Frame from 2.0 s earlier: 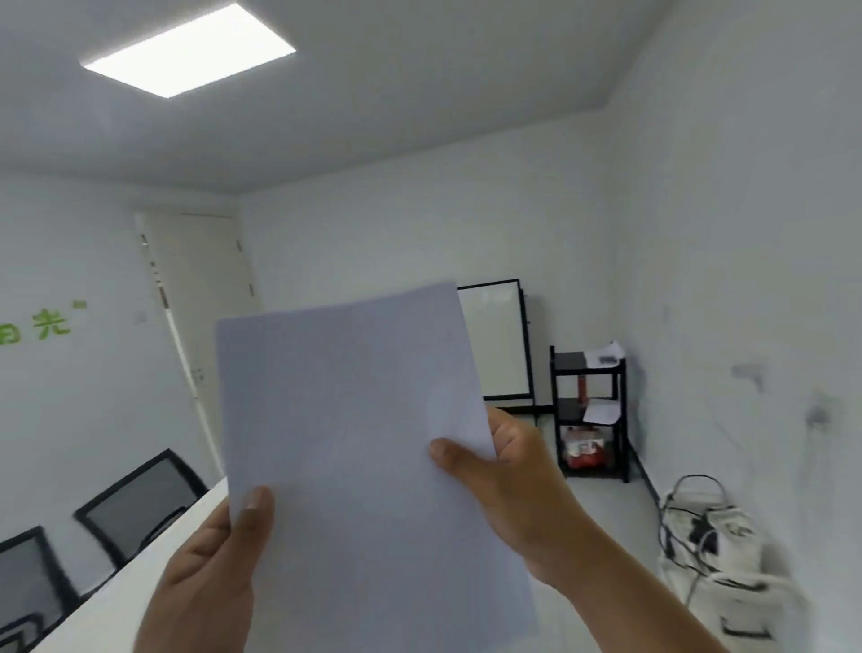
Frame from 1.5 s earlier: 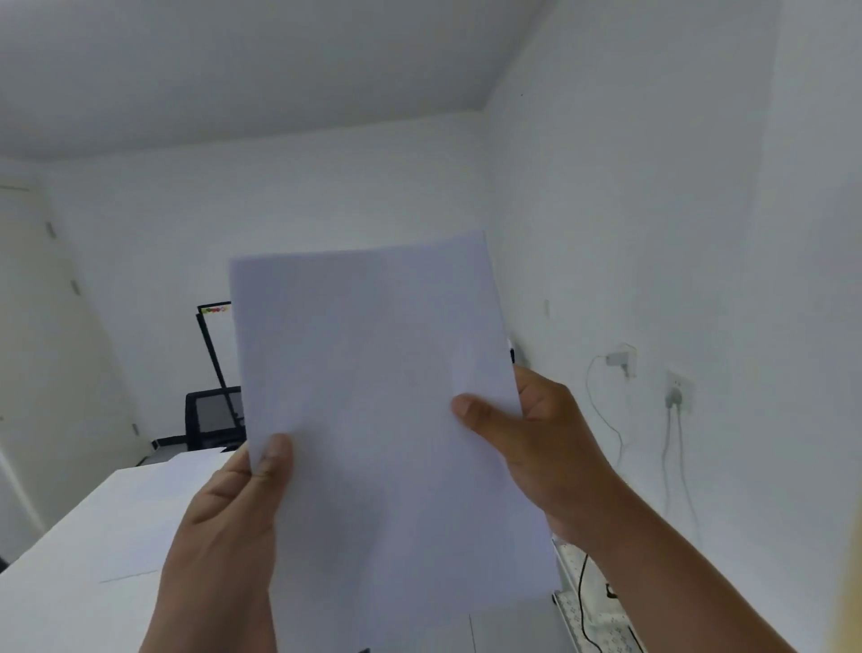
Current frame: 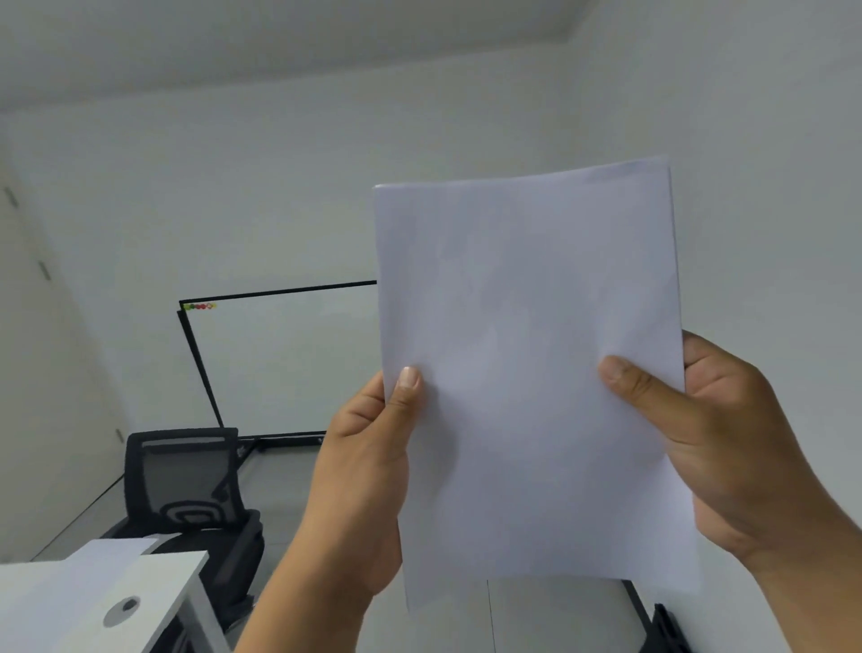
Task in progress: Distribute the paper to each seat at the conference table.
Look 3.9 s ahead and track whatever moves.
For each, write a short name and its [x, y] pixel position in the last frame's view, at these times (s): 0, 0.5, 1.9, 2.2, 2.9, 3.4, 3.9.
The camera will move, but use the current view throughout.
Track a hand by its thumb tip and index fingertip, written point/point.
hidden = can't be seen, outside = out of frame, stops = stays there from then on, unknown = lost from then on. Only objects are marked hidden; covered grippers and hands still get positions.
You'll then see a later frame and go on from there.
white paper stack: [536, 377] [459, 300] [304, 263] [271, 260] [178, 262] [132, 267] [52, 292]
left hand: [412, 374]/[452, 370] [405, 296]/[423, 294] [281, 266]/[287, 259] [251, 264]/[259, 261] [162, 268]/[168, 266] [119, 272]/[127, 269] [40, 297]/[47, 293]
right hand: [615, 364]/[603, 343] [494, 291]/[489, 279] [314, 257]/[312, 251] [280, 256]/[277, 251] [189, 258]/[186, 255] [139, 263]/[136, 259] [57, 289]/[52, 286]

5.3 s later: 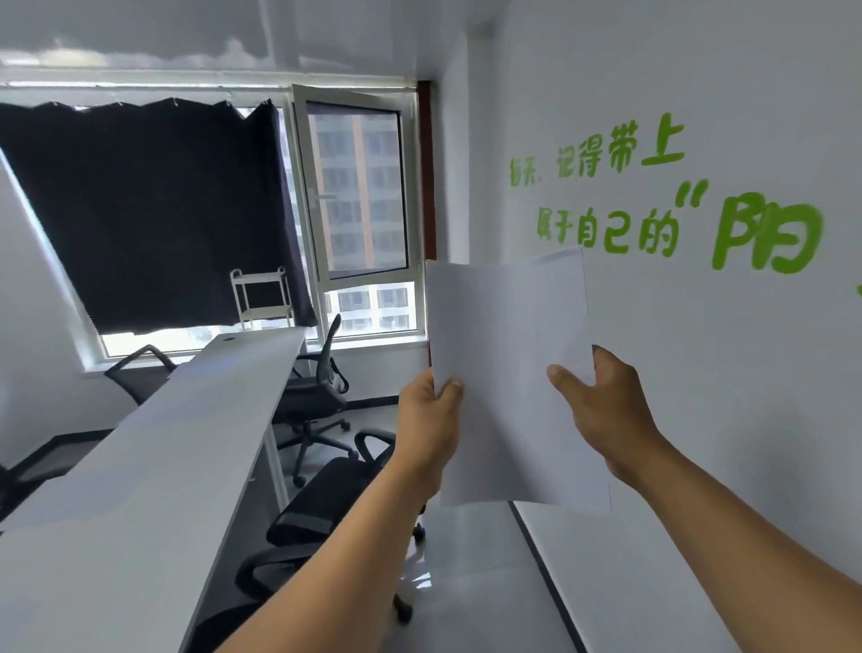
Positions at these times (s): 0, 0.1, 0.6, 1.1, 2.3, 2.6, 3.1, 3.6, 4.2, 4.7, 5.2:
white paper stack: [512, 381] [484, 367] [359, 338] [282, 372] [141, 518] [147, 559] [153, 586] [150, 598] [114, 625] [109, 607] [114, 603]
left hand: [456, 390]/[471, 394] [433, 373]/[447, 373] [318, 344]/[327, 335] [250, 388]/[255, 381] [119, 554]/[119, 544] [123, 588]/[120, 587] [120, 626]/[125, 619] [112, 651]/[120, 641] outside/[86, 648] [61, 648]/[68, 644] [65, 646]/[74, 640]
right hand: [557, 364]/[556, 363] [522, 348]/[519, 349] [381, 322]/[380, 319] [295, 354]/[291, 354] [150, 492]/[148, 495] [153, 525]/[153, 522] [156, 551]/[162, 550] [157, 554]/[180, 550] [173, 556]/[183, 547] [168, 560]/[180, 554] [158, 575]/[171, 559]

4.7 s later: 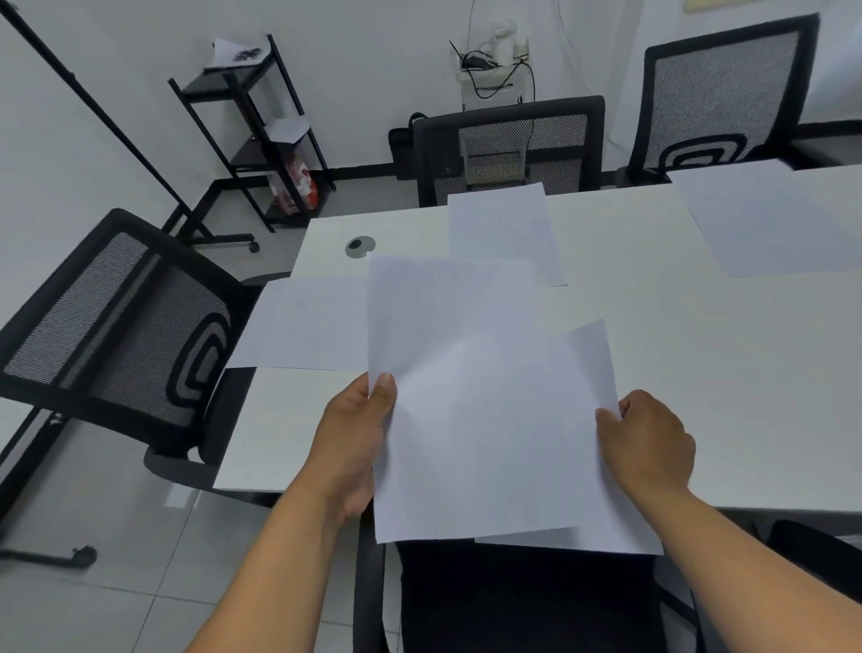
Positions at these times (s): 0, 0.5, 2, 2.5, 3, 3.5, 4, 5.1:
white paper stack: [465, 397] [472, 401] outside hidden hidden hidden hidden outside
white paper sheet: [582, 442] [584, 441] [516, 422] stops
left hand: [390, 375]/[413, 375] [397, 377]/[421, 379] outside unknown
right hand: [617, 419]/[628, 437] [593, 412]/[628, 418] outside unknown

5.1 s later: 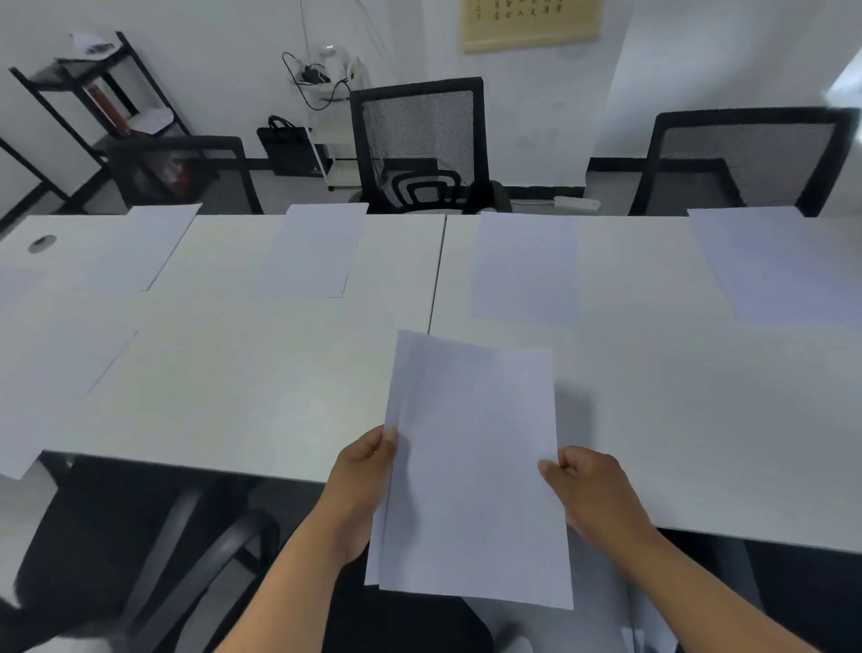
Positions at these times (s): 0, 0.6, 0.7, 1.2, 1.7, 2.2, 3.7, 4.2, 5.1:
white paper stack: [471, 464] [408, 426] [413, 415] [399, 404] [414, 391] [441, 412] [787, 459] outside [852, 469]
white paper sheet: hidden [518, 455] [539, 456] [517, 454] [528, 437] [534, 423] [476, 436] stops
left hand: [392, 430]/[421, 440] [357, 404]/[385, 409] [345, 398]/[372, 401] [329, 384]/[357, 386] [321, 367]/[352, 367] [360, 381]/[386, 384] [715, 417]/[712, 457] [798, 451]/[790, 480] [793, 431]/[789, 455]
right hand: [543, 466]/[580, 487] [580, 458]/[597, 474] [592, 457]/[607, 475] [556, 444]/[572, 462] [534, 448]/[544, 453] [533, 441]/[553, 451] outside outside outside

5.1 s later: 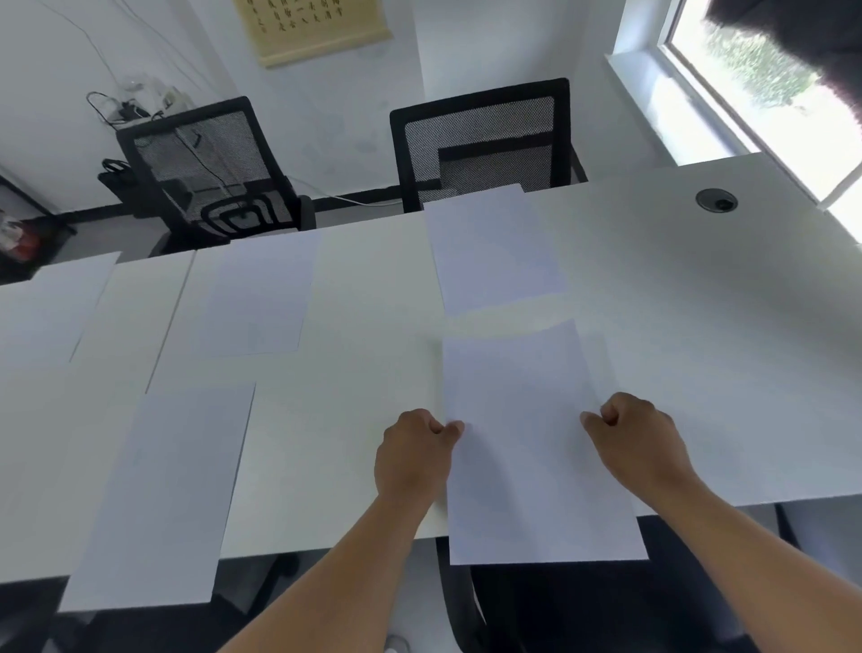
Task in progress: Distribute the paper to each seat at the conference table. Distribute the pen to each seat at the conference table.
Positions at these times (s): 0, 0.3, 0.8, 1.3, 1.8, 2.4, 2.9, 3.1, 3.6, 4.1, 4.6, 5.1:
left hand: [453, 421]/[434, 450] [454, 419]/[440, 441] [455, 414]/[434, 438] [445, 412]/[425, 446] [176, 414]/[153, 410] unknown
right hand: [596, 416]/[613, 438] [591, 413]/[610, 439] [583, 405]/[605, 414] [578, 401]/[604, 406] [263, 393]/[328, 335] unknown

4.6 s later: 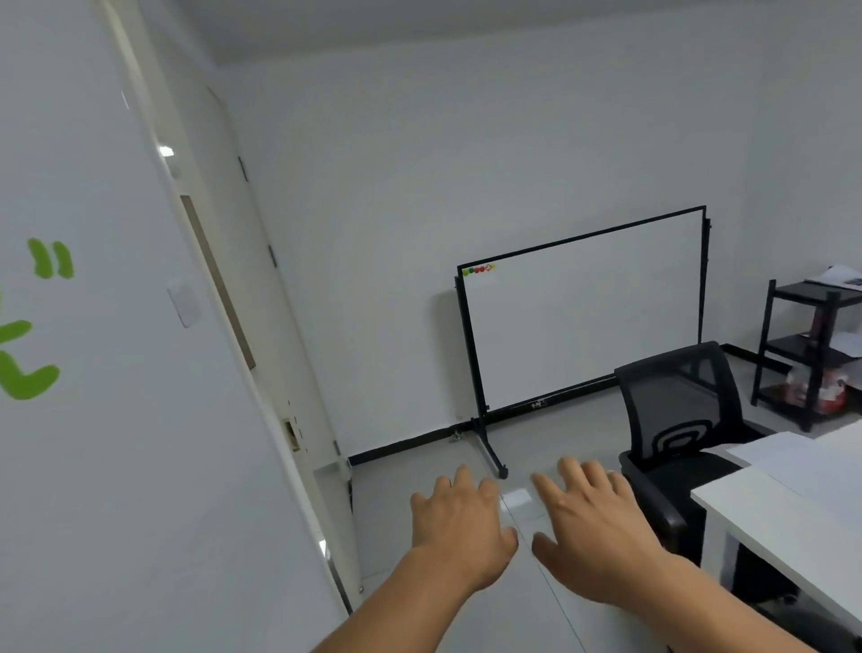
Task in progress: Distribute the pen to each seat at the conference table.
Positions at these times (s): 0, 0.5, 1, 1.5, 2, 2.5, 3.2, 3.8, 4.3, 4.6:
left hand: [514, 526]/[486, 488] [452, 397]/[437, 381] [443, 335]/[439, 327] [487, 296]/[484, 288] [535, 271]/[534, 265] [589, 253]/[593, 247] [687, 224]/[694, 217] [772, 205]/[781, 200] [852, 209]/[857, 203] outside
right hand: [529, 528]/[536, 473] [462, 394]/[474, 375] [456, 333]/[471, 322] [495, 296]/[507, 289] [539, 270]/[552, 263] [594, 252]/[608, 248] [693, 225]/[711, 221] [775, 205]/[796, 201] [853, 205]/outside outside

